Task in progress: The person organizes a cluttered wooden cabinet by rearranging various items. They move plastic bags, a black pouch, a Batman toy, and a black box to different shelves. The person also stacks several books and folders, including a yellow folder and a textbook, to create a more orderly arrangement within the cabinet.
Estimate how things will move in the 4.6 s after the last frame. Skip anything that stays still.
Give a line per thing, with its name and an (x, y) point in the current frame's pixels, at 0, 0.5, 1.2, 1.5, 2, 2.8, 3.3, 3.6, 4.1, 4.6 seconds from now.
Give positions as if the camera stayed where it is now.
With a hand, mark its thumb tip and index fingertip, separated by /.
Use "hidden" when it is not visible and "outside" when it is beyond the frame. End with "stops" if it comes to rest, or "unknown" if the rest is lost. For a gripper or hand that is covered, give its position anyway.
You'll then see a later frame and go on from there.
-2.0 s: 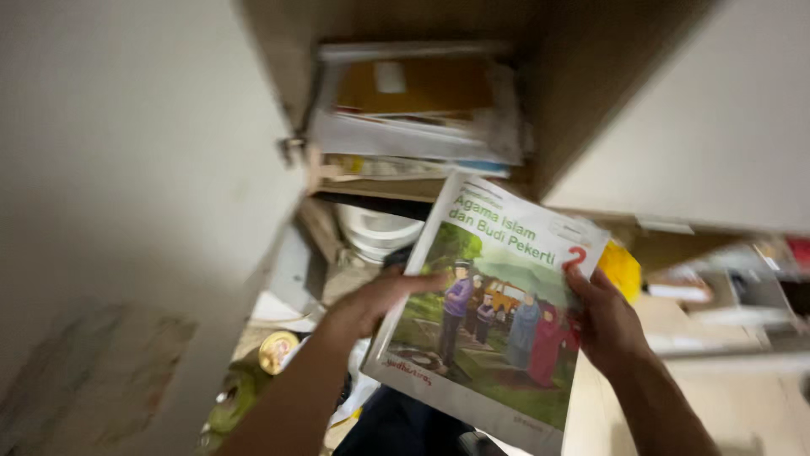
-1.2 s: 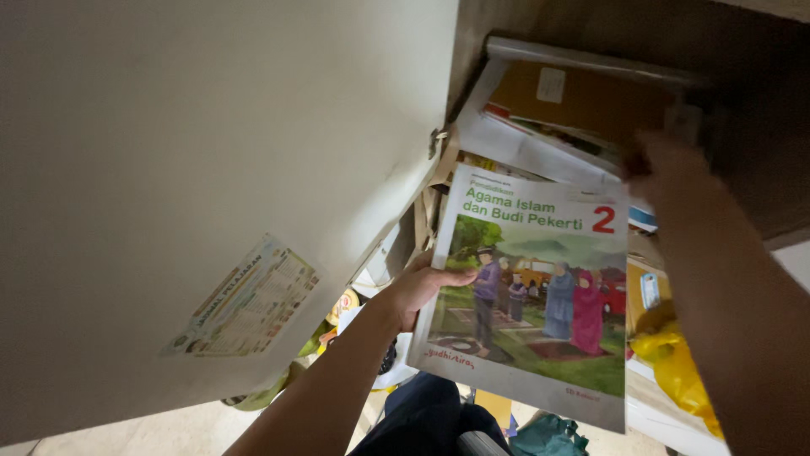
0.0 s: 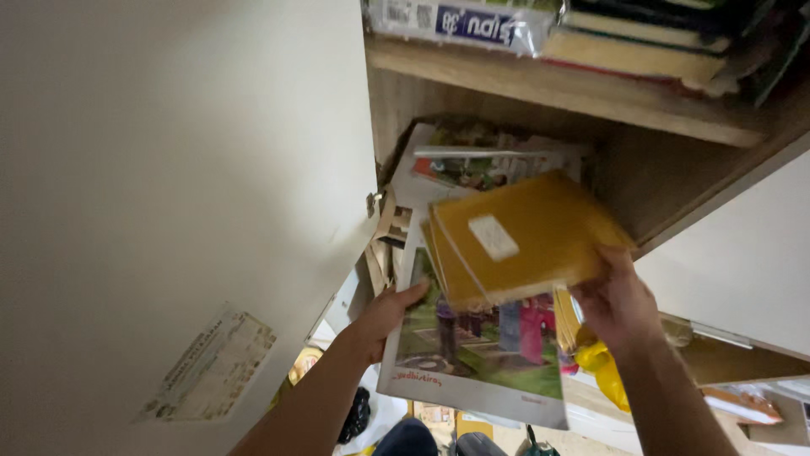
Agama Islam textbook: (478, 323) (434, 338) (411, 335) (417, 349) (450, 447) (489, 298) (503, 343) (513, 340) (595, 353) (568, 322)
stack of brown notebooks: (525, 241) (532, 307) (527, 306) (535, 304) (517, 317) (504, 276) (528, 322) (524, 323) (579, 331) (551, 301)
roll of clear plastic: (487, 152) (487, 152) (487, 152) (487, 152) (487, 152) (487, 152) (487, 152) (487, 152) (547, 172) (507, 150)
left hand: (423, 282)/(431, 293) (407, 247)/(448, 270) (394, 238)/(453, 270) (462, 293)/(451, 266) (471, 297)/(437, 224) (455, 270)/(459, 238) (493, 260)/(484, 255) (486, 221)/(453, 214) (485, 187)/(488, 148) (476, 192)/(470, 183)
right hand: (604, 247)/(584, 255) (622, 284)/(582, 282) (638, 263)/(608, 273) (631, 245)/(599, 246) (562, 274)/(556, 244) (574, 289)/(538, 292) (585, 332)/(558, 322) (571, 338)/(552, 324) (605, 355)/(607, 341) (581, 318)/(578, 306)

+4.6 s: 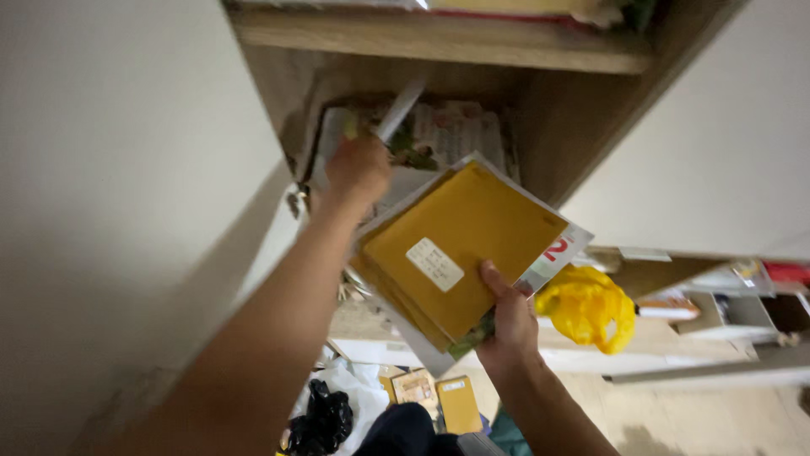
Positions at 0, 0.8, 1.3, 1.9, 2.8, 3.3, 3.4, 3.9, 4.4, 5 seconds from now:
Agama Islam textbook: (478, 269) (428, 174) (407, 154) (408, 139) stops
stack of brown notebooks: (458, 253) (413, 133) (407, 112) (408, 92) stops
roll of clear plastic: (397, 111) (347, 114) (348, 115) (386, 124) (500, 188) hidden outside outside outside outside
left hand: (379, 161)/(373, 152) (361, 187)/(337, 182) (364, 185)/(343, 187) (393, 209)/(374, 198) (405, 346)/(391, 312) unknown
right hand: (488, 262)/(488, 251) (421, 140)/(393, 141) (439, 138)/(426, 139) (418, 136)/(393, 154) (452, 234)/(439, 226) outside outside outside outside outside

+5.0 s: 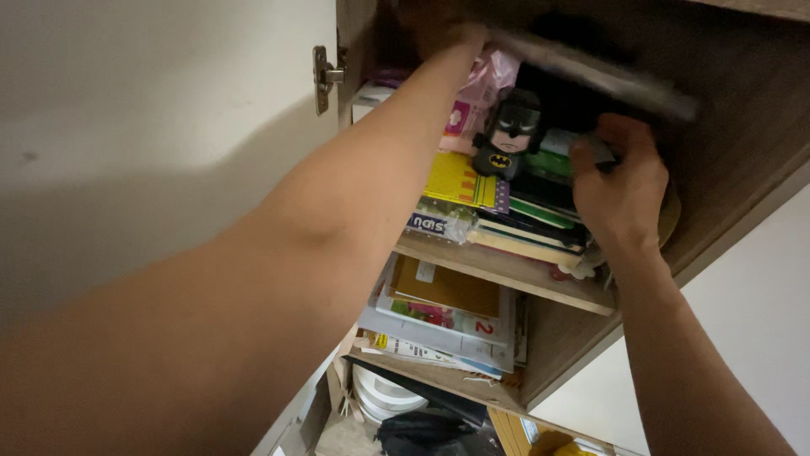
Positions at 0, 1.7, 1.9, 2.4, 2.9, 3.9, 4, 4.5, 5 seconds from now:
Agama Islam textbook: (443, 317) (443, 317) (443, 317) (443, 317) (443, 317) (439, 346) (440, 344) (448, 333) (446, 329)
stack of brown notebooks: (447, 286) (447, 286) (447, 286) (447, 286) (447, 286) (442, 312) stops
right hand: (583, 146)/(607, 121) (596, 162)/(610, 149) (598, 165)/(611, 152) (566, 246)/(569, 231) (481, 374)/(475, 364) (489, 355)/(484, 348) (487, 363)/(485, 359) (498, 342)/(495, 333) (500, 340)/(489, 330)

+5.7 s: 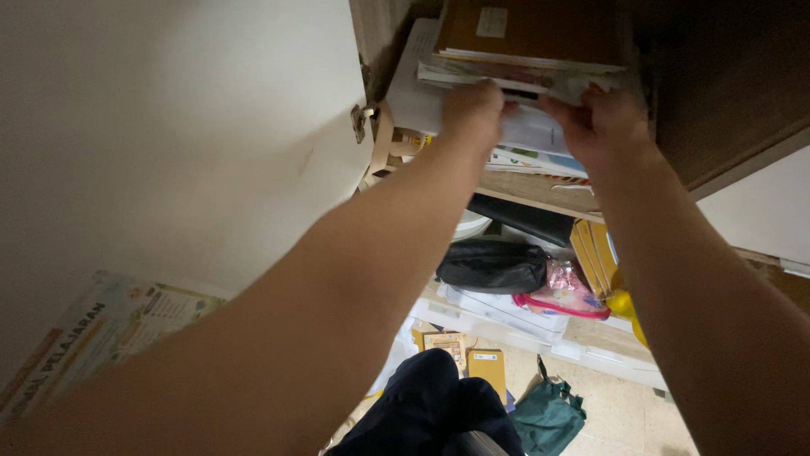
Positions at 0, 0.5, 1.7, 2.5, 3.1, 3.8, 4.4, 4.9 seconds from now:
Agama Islam textbook: (525, 73) (533, 100) (545, 79) (548, 61) (548, 62) (554, 70) (570, 45) outside
stack of brown notebooks: (532, 30) (539, 36) (541, 21) (548, 23) (544, 24) (550, 30) (536, 9) outside
Basic English textbook bundle: hidden hidden (541, 126) (549, 125) (542, 127) (532, 117) (545, 143) (535, 124)
white paper sheets: (525, 129) (525, 129) (543, 101) (559, 87) (558, 88) (554, 83) (549, 94) (404, 22)
left hand: (493, 99)/(490, 98) (481, 126)/(474, 133) (475, 78)/(471, 69) (485, 39)/(487, 34) (486, 32)/(490, 27) (501, 42)/(500, 38) (493, 41)/(500, 44) (481, 22)/(490, 36)
right hand: (578, 84)/(576, 79) (597, 131)/(589, 135) (631, 94)/(613, 80) (598, 105)/(581, 100) (587, 131)/(602, 129) (618, 93)/(599, 97) (604, 160)/(583, 155) (617, 125)/(588, 127)

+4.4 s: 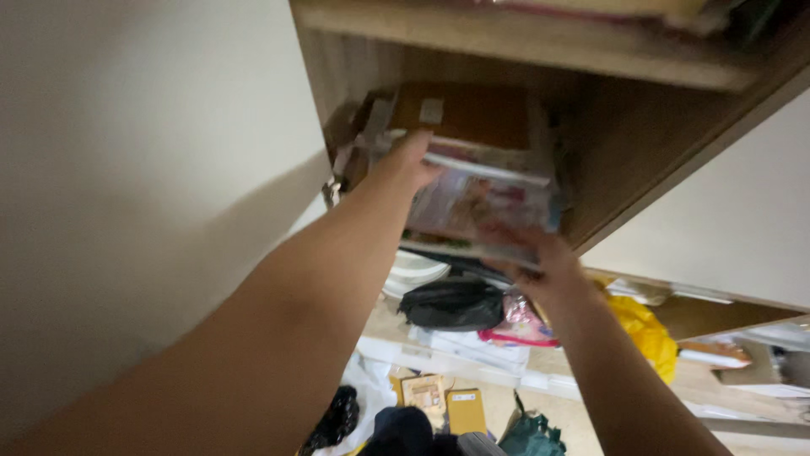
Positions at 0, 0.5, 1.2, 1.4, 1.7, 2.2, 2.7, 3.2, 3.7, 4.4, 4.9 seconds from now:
Agama Islam textbook: (481, 155) (460, 109) (467, 67) (458, 79) (216, 42) stops
stack of brown notebooks: (462, 114) (451, 93) (461, 90) (457, 90) (437, 82) (437, 82) (437, 82) (437, 82) (437, 82) (418, 105) (451, 95)
Basic English textbook bundle: (478, 213) (472, 194) (491, 212) (489, 222) (490, 225) (489, 223) (479, 193) (447, 218) (430, 227) (431, 228) (453, 214)
white paper sheets: (481, 170) (362, 122) (368, 115) (365, 115) (480, 197) stops
left hand: (434, 131)/(440, 132) (423, 123)/(430, 131) (399, 105)/(419, 116) (409, 116)/(420, 129) (402, 151)/(401, 145) (356, 207)/(335, 209) (346, 216)/(387, 220) (398, 246)/(388, 237) (402, 247)/(400, 244) (402, 246)/(397, 239) (419, 218)/(415, 209)
right hand: (520, 226)/(506, 222) (531, 195)/(511, 196) (569, 228)/(549, 237) (573, 240)/(551, 240) (577, 256)/(554, 254) (598, 275)/(572, 276) (583, 274)/(567, 265) (533, 275)/(521, 267) (494, 231)/(487, 239) (486, 116)/(476, 122) (495, 116)/(483, 119)

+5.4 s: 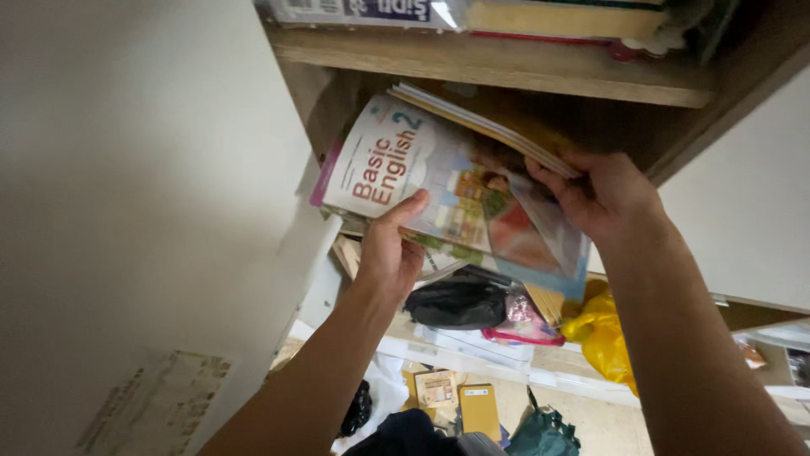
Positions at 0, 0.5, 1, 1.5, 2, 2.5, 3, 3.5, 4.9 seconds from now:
stack of brown notebooks: (494, 124) (493, 144) (489, 124) (479, 121) stops
Basic English textbook bundle: (456, 196) (451, 179) (460, 168) stops
printed poster sheet: (437, 263) (437, 263) (437, 263) (437, 263) (437, 263) (441, 263) (447, 249) (435, 243) (431, 241)
left hand: (419, 200)/(423, 190) (441, 179)/(445, 178) (447, 167)/(451, 170) (433, 159)/(439, 158) (420, 192)/(423, 202) (412, 244)/(401, 248) (393, 191)/(381, 194) (398, 205)/(397, 205) (395, 194)/(405, 204)
right hand: (570, 153)/(555, 145) (548, 180)/(542, 181) (541, 167)/(539, 166) (506, 209)/(522, 161) (521, 201)/(529, 189) (497, 236)/(501, 236) (511, 219)/(519, 214) (530, 208)/(532, 213) (528, 220)/(533, 215)

